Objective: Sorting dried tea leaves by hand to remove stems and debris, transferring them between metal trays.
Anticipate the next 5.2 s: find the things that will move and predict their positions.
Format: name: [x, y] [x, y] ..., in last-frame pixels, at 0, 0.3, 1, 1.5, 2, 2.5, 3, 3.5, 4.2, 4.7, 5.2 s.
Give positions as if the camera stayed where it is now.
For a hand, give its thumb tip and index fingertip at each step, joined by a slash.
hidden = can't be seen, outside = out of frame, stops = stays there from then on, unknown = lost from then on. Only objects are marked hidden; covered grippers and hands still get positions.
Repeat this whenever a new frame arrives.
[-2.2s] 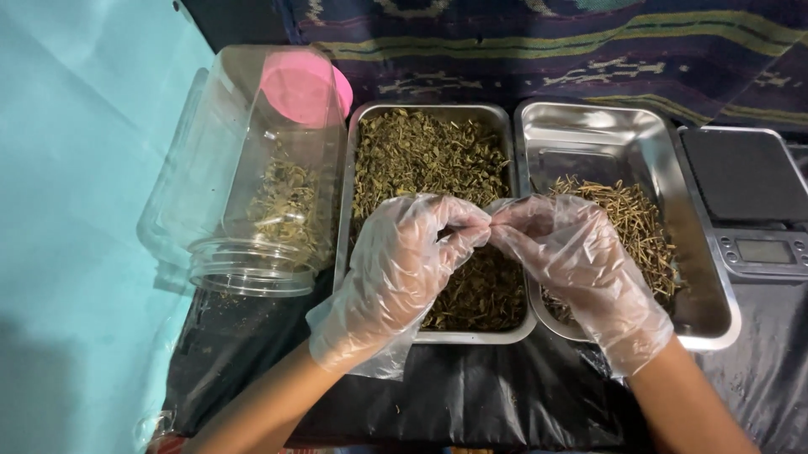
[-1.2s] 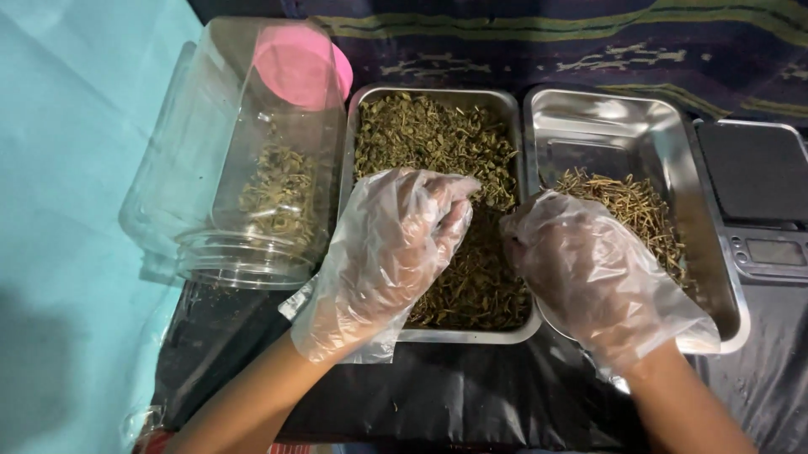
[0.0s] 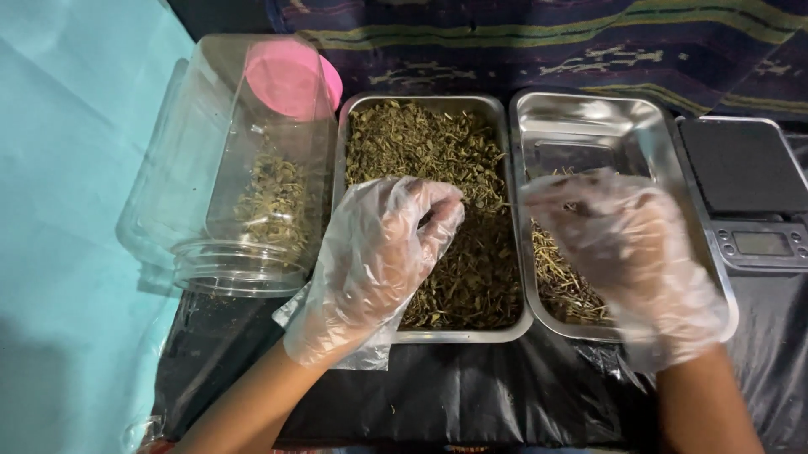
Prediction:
left hand: [457, 200]/[446, 196] [442, 200]/[439, 187] [473, 239]/[471, 221] [466, 220]/[456, 221] [472, 229]/[458, 217] [451, 202]/[428, 176] [445, 204]/[447, 194] [440, 195]/[446, 187] [478, 240]/[477, 217] [461, 220]/[451, 207] [465, 240]/[471, 224]
right hand: [553, 193]/[527, 184] [596, 202]/[593, 188] [556, 216]/[512, 223] [491, 262]/[484, 248] [593, 235]/[515, 215] [630, 166]/[604, 115] [488, 251]/[508, 214] [505, 234]/[495, 220] [492, 243]/[487, 226] [495, 238]/[480, 228] [544, 217]/[509, 214]

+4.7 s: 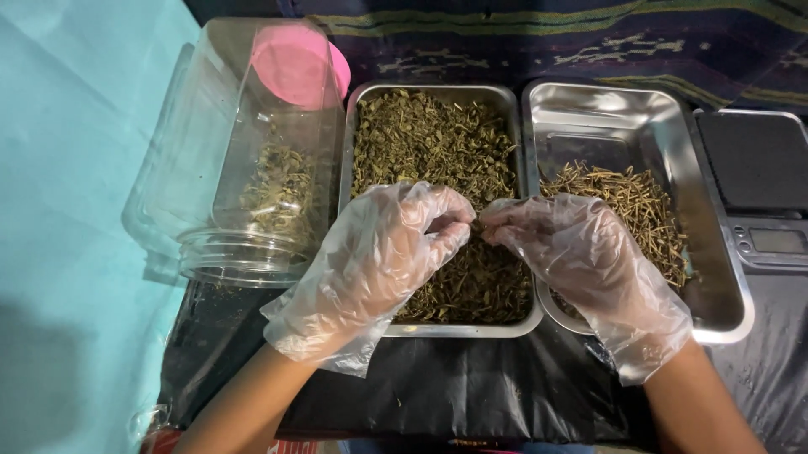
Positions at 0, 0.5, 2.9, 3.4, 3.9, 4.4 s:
dried tea sprig: [477, 224] [490, 238] hidden hidden hidden hidden
dried tea sprig: hidden hidden [477, 233] [475, 231] [479, 222] [512, 217]
left hand: [467, 221]/[457, 208] [470, 240]/[476, 224] [481, 245]/[476, 210] [463, 219]/[460, 211] [474, 227]/[473, 221] [461, 211]/[468, 200]
right hand: [501, 238]/[486, 227] [551, 217]/[515, 213] [567, 230]/[488, 228] [488, 247]/[489, 241] [495, 244]/[486, 221] [532, 224]/[526, 219]

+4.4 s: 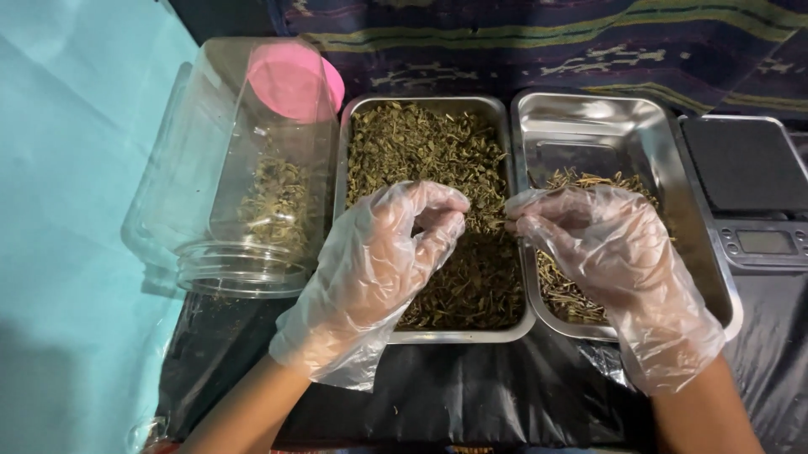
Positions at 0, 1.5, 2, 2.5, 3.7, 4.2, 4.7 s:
left hand: [456, 215]/[462, 204] [439, 206]/[436, 192] [420, 187]/[422, 181] [427, 185]/[429, 169] [426, 185]/[429, 169] [481, 253]/[462, 209] [454, 216]/[456, 212]
right hand: [526, 228]/[521, 222] [635, 179]/[629, 161] [491, 266]/[488, 237] [450, 261]/[442, 259] [509, 183]/[473, 192] [631, 206]/[556, 187] [485, 238]/[484, 191]

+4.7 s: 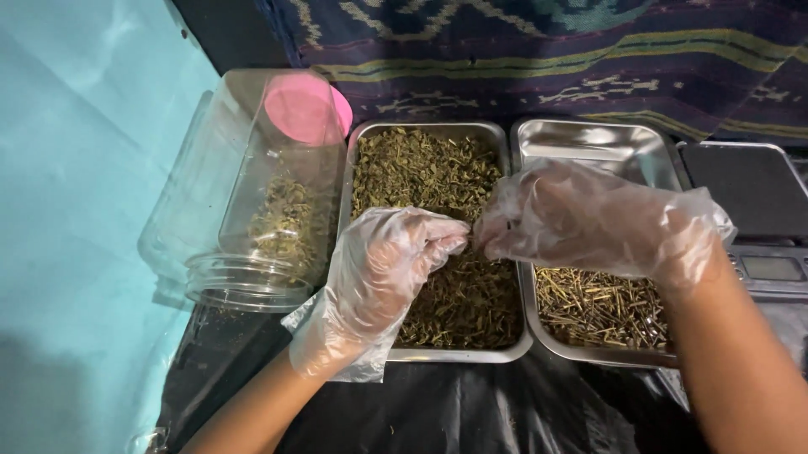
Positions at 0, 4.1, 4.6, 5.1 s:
right hand: [489, 255]/[489, 211] [527, 226]/[488, 229] [564, 200]/[509, 212] [627, 159]/[521, 210]

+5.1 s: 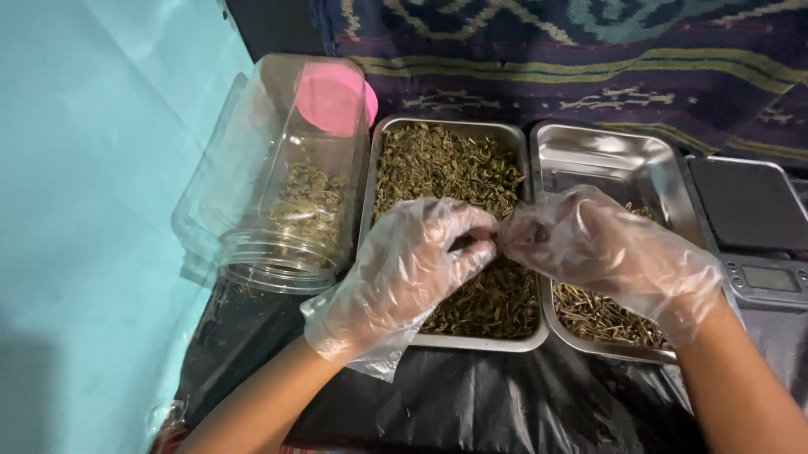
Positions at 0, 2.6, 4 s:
left hand: [490, 241]/[487, 225] [472, 220]/[477, 209] [449, 217]/[462, 205]
right hand: [647, 171]/[538, 214] [636, 227]/[623, 210] [544, 231]/[535, 221]

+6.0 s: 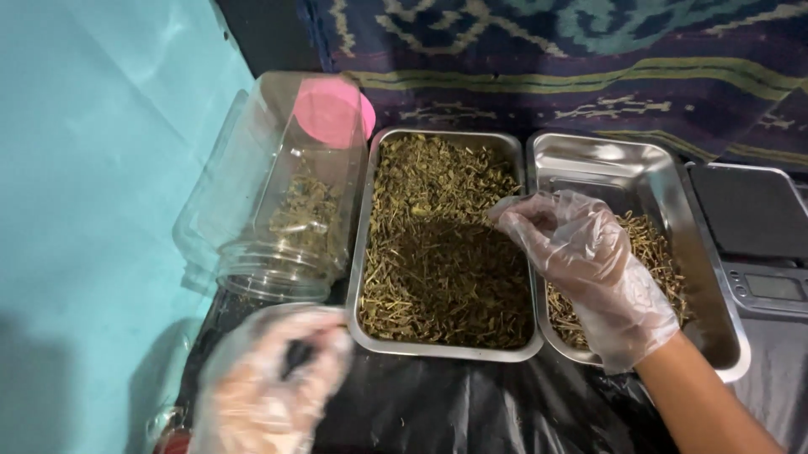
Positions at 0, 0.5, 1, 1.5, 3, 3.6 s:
left hand: [359, 336]/[362, 306] [291, 274]/[274, 276] [390, 310]/[386, 301] [476, 208]/[477, 205] [475, 254]/[483, 243] [474, 251]/[476, 233]
right hand: [504, 226]/[496, 223] [560, 277]/[501, 267] [547, 258]/[514, 250] [507, 268]/[497, 266] [495, 265]/[491, 245] [516, 259]/[512, 252]

